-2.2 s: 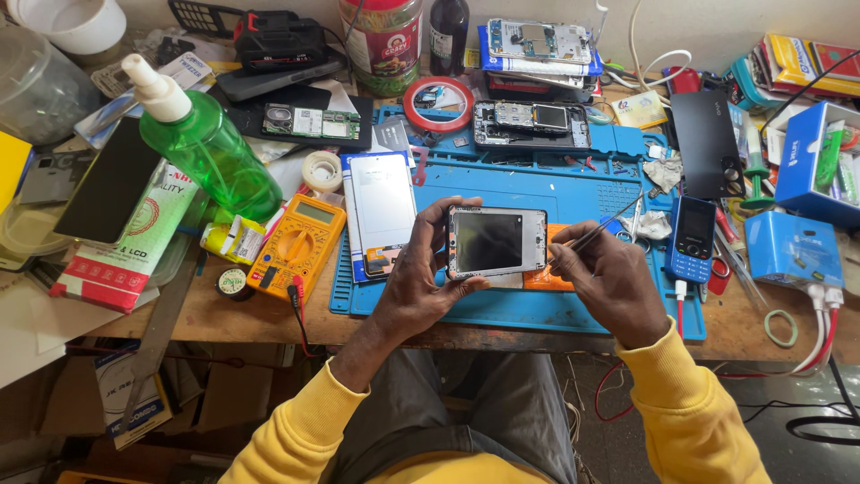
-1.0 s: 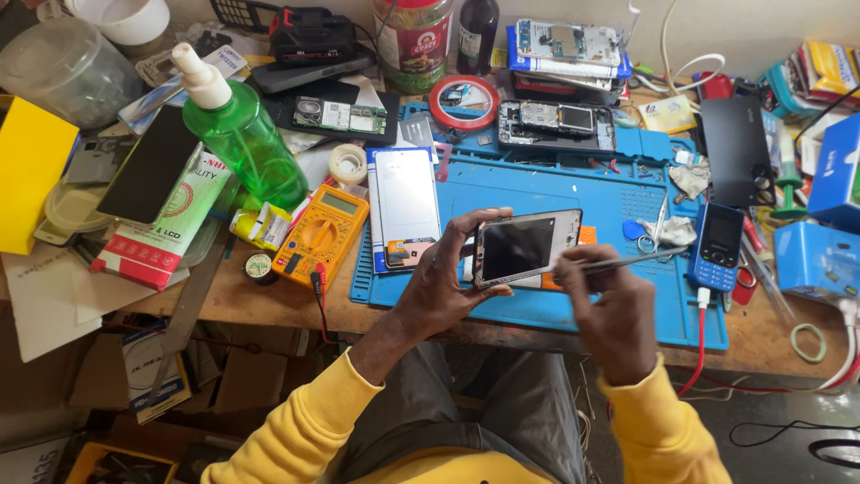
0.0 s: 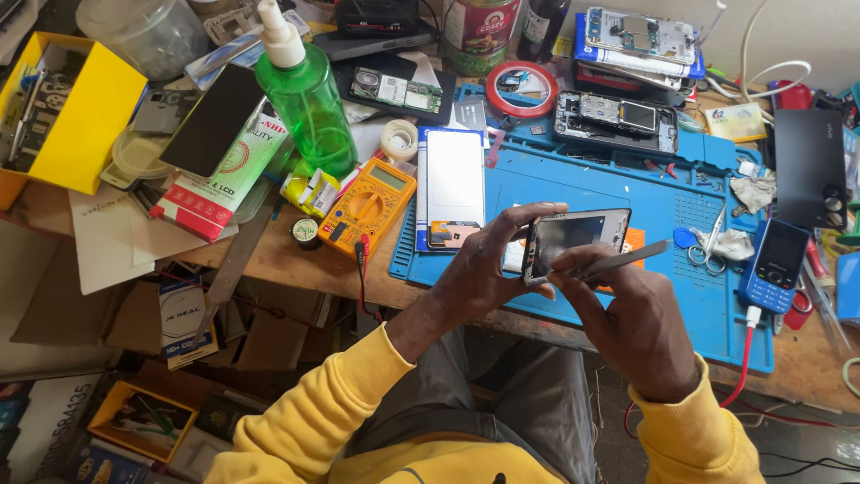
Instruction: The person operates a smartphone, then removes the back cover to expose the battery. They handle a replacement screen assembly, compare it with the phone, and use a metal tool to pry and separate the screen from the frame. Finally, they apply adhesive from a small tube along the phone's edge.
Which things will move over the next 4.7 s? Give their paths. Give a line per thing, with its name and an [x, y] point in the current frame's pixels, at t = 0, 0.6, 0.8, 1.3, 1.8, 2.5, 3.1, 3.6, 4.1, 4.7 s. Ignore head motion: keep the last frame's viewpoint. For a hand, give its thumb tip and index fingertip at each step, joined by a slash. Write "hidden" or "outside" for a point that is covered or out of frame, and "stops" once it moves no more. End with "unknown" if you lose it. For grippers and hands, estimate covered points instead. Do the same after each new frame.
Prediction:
smartphone frame with black centre: [575, 243] [573, 232] [569, 231] [571, 234] [572, 257] [592, 258] [602, 261] [588, 258] [567, 267] [555, 261]
long metal tweezers: [611, 262] [613, 240] [631, 246] [636, 253] [717, 258] [766, 282] [789, 306] [683, 271] [631, 283] [612, 283]
left hand: [557, 298]/[551, 209] [555, 277]/[547, 203] [553, 277]/[544, 202] [555, 277]/[545, 202] [548, 293]/[539, 197] [552, 267]/[548, 200] [507, 244]/[493, 257] [512, 310]/[513, 258] [533, 320]/[534, 272] [534, 319]/[531, 273]
right hand: [560, 280]/[564, 259] [550, 269]/[560, 255] [559, 259]/[566, 248] [556, 272]/[567, 260] [644, 246]/[634, 239] [710, 262]/[700, 250] [723, 283]/[710, 271] [638, 249]/[643, 210] [577, 256]/[566, 236] [561, 268]/[553, 247]

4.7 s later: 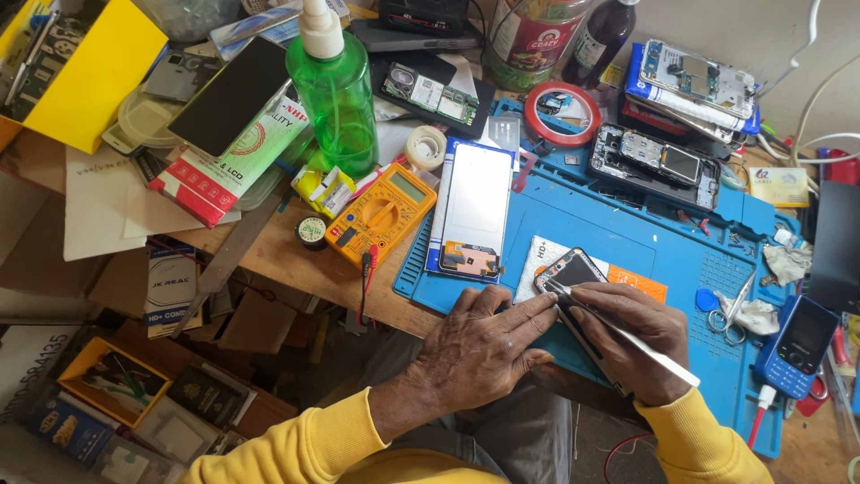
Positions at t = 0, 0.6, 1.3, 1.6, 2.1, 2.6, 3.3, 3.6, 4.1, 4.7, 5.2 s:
long metal tweezers: [634, 342] [634, 340] [642, 325] [642, 326] [642, 323] [648, 312] [650, 316] [650, 310] [650, 310] [656, 303] [649, 310]
right hand: [582, 313]/[578, 290] [575, 312]/[574, 289] [588, 297]/[592, 277] [590, 293]/[594, 273] [590, 292]/[594, 272] [595, 287]/[599, 266] [595, 287]/[600, 268] [598, 286]/[602, 265] stops

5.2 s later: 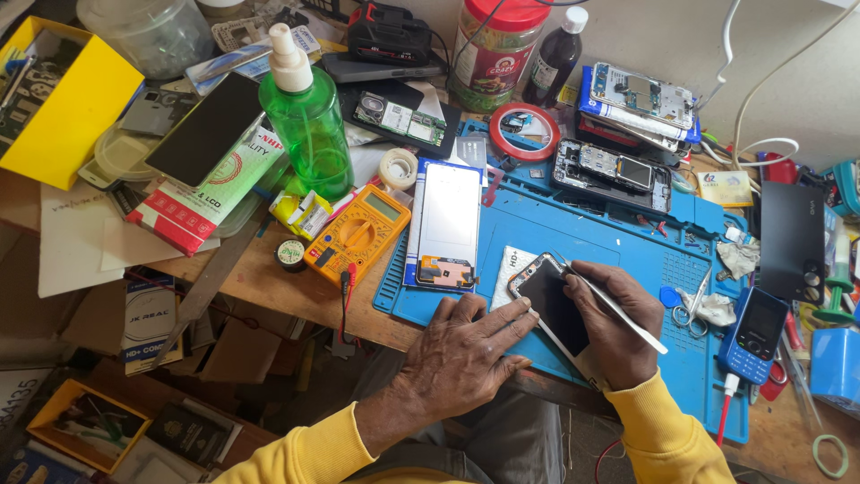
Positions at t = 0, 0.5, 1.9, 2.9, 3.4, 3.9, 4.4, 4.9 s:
smartphone frame with black centre: [559, 315] [568, 324] [568, 324] [561, 326] [547, 325] [560, 311] [552, 314] [584, 332]
long metal tweezers: [615, 309] [666, 352] [723, 401] stops
yellow adhesive tube: [301, 212] [301, 212] [301, 212] [301, 212] [301, 212] [301, 212] [297, 198] [401, 339]
crumpled white cloth: [715, 309] [715, 309] [728, 326] [569, 262] [596, 344] [624, 322] [668, 288] [668, 288]
left hand: [527, 368]/[531, 315] [524, 320]/[526, 295] [459, 363]/[461, 329] [546, 401]/[551, 330] [520, 401]/[523, 333] [332, 331]/[328, 306] [311, 220]/[293, 185] [391, 408]/[401, 392]
right hand: [570, 285]/[573, 265] [619, 317]/[610, 298] [740, 336]/[756, 324] [564, 261]/[573, 255] [608, 336]/[612, 337] [562, 324]/[573, 279] [558, 356]/[563, 266] [406, 470]/[442, 386]

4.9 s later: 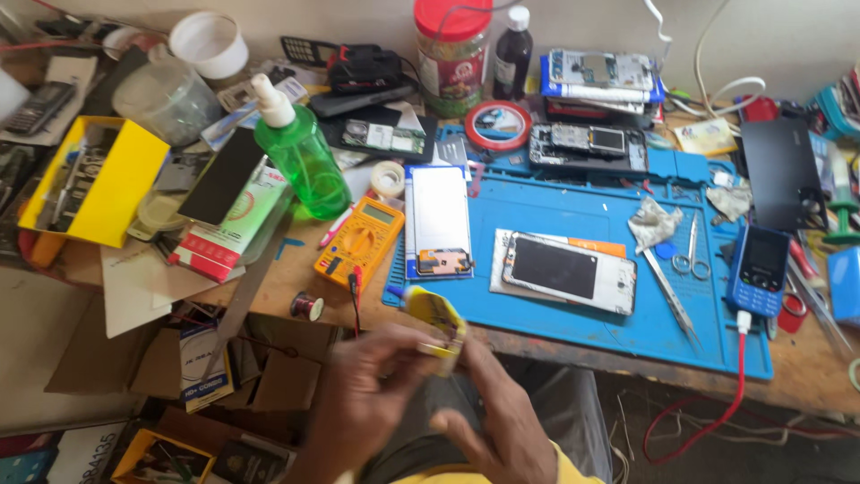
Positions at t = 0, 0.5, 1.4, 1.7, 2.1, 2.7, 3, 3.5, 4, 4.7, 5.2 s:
smartphone frame with black centre: [568, 273] [568, 273] [568, 273] [568, 273] [568, 273] [568, 273] [568, 273] [604, 257] [593, 233] [598, 221] [600, 220]
yellow adhesive tube: [433, 320] [579, 352] [514, 387] [507, 376] [540, 399] [732, 382] [701, 306] [694, 295] [650, 231] [576, 241] [575, 243]
left hand: [424, 365]/[429, 348] [367, 309]/[325, 272] [510, 409]/[504, 369] [507, 400]/[509, 368] [516, 404]/[521, 384] [483, 286]/[485, 280] [519, 245]/[529, 197] [547, 272]/[552, 175] [499, 169]/[571, 165] [490, 173]/[581, 170] [492, 176]/[583, 173]
right hand: [443, 415]/[464, 339] [594, 357]/[578, 345] [529, 394]/[539, 349] [517, 402]/[522, 364] [540, 420]/[536, 386] [738, 400]/[747, 376] [699, 322]/[709, 308] [703, 304]/[705, 282] [651, 246]/[656, 225] [572, 242]/[585, 214] [571, 244]/[584, 216]

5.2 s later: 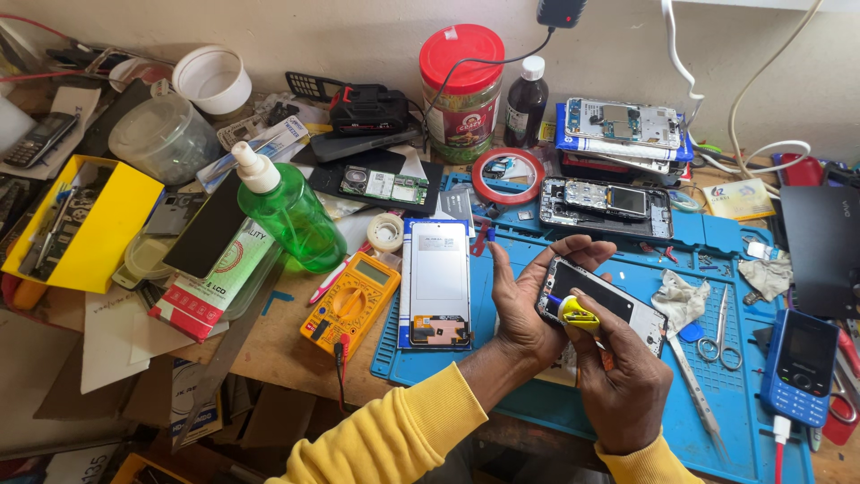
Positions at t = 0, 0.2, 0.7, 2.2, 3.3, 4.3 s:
yellow adhesive tube: [575, 312] [575, 313] [573, 313] [569, 316] [567, 325] [567, 329]
right hand: [568, 327]/[583, 296] [568, 326]/[582, 297] [566, 326]/[579, 296] [566, 331]/[577, 301] [564, 339]/[575, 310] [561, 342]/[571, 312]

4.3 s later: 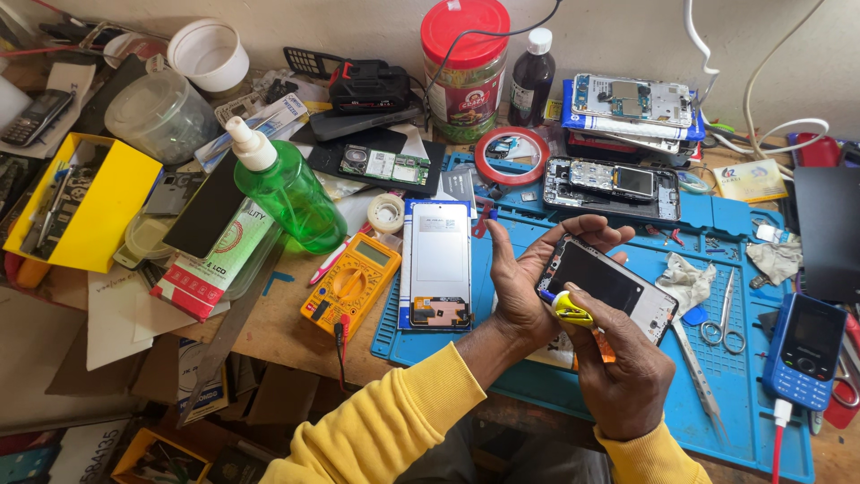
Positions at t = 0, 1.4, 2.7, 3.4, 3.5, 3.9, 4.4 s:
yellow adhesive tube: [570, 309] [575, 306] [592, 311] [601, 318] [602, 319] [608, 326] [613, 323]
right hand: [564, 323]/[575, 292] [571, 322]/[575, 293] [590, 329]/[596, 302] [598, 335]/[605, 307] [602, 336]/[607, 308] [610, 343]/[614, 313] [610, 339]/[615, 309]

